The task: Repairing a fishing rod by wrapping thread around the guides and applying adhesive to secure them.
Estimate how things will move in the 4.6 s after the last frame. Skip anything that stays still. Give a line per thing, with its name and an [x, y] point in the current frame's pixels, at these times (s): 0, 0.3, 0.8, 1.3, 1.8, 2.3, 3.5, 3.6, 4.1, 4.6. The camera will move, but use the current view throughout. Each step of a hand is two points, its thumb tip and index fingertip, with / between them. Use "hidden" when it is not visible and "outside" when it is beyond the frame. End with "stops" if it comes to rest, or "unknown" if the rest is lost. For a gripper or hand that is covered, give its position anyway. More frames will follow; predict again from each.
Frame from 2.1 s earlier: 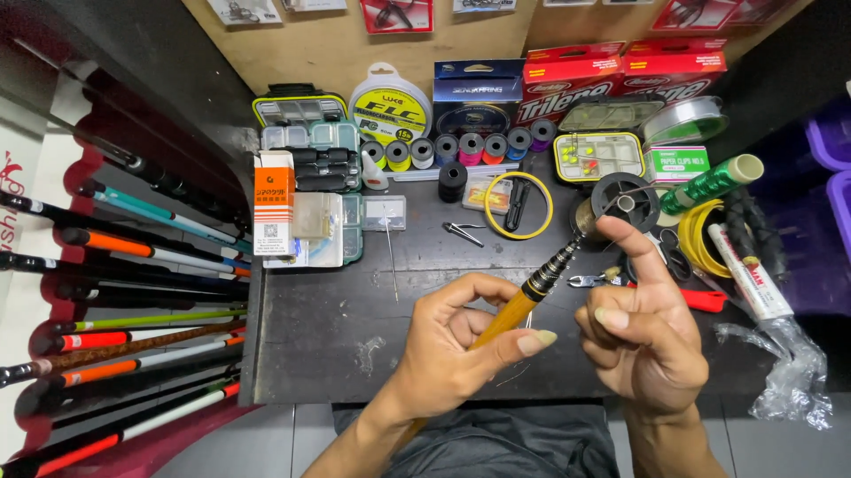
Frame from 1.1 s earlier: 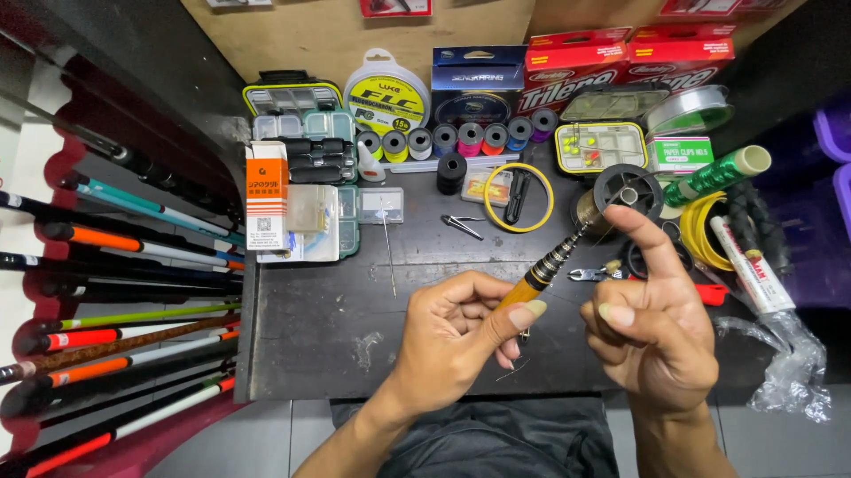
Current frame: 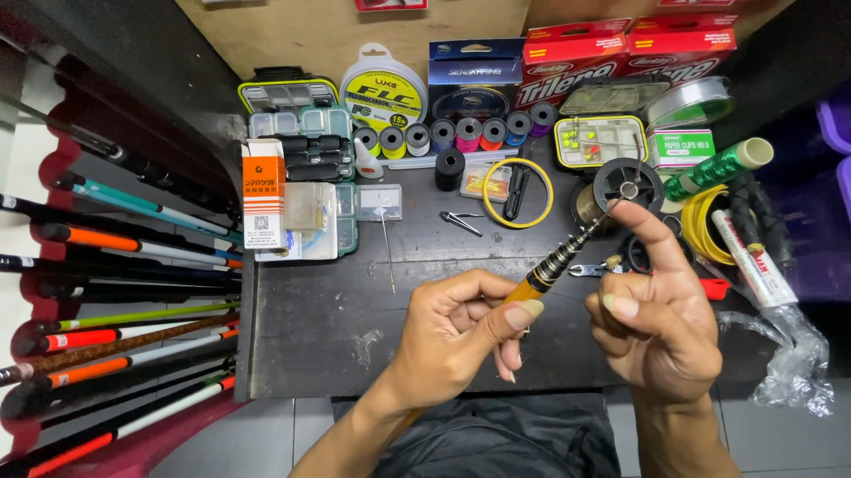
telescopic fishing rod with amber handle: [527, 292] [530, 291] [520, 288] [526, 286] [527, 284] [531, 287] [534, 289] [532, 288] [538, 289] [544, 293]
left hand: [528, 316]/[529, 308] [518, 301]/[539, 305] [539, 318]/[503, 293] [529, 308]/[531, 291] [523, 301]/[533, 287] [534, 308]/[539, 298] [556, 323]/[542, 289] [547, 317]/[524, 298] [541, 309]/[545, 296] [555, 322]/[545, 299]
right hand: [621, 300]/[619, 206] [612, 298]/[611, 204] [581, 313]/[552, 279] [591, 310]/[568, 261] [584, 313]/[559, 280] [590, 309]/[574, 260] [598, 306]/[585, 244] [596, 304]/[581, 237] [601, 298]/[565, 221] [599, 298]/[566, 220]

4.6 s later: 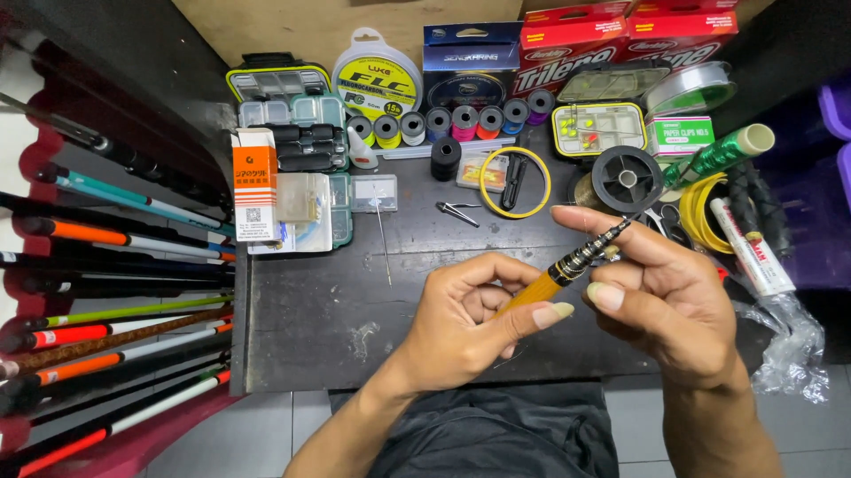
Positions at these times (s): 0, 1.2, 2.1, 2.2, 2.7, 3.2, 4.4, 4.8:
telescopic fishing rod with amber handle: [544, 285] [541, 287] [406, 344] [405, 349] [409, 352] [481, 376] [439, 348] [304, 352]
thin strand of thread: hidden hidden hidden hidden [454, 337] [525, 305] [564, 269] [400, 318]
left hand: [555, 315]/[544, 291] [548, 289]/[557, 329] [411, 336]/[435, 373] [412, 342]/[435, 378] [417, 349]/[435, 378] [493, 371]/[486, 412] [448, 346]/[467, 375] [306, 349]/[353, 363]
right hand: [600, 290]/[566, 211] [590, 299]/[558, 222] [548, 332]/[535, 335] [552, 322]/[537, 313] [475, 363]/[486, 360] [536, 281]/[551, 297] [616, 256]/[612, 268] [638, 287]/[620, 290]

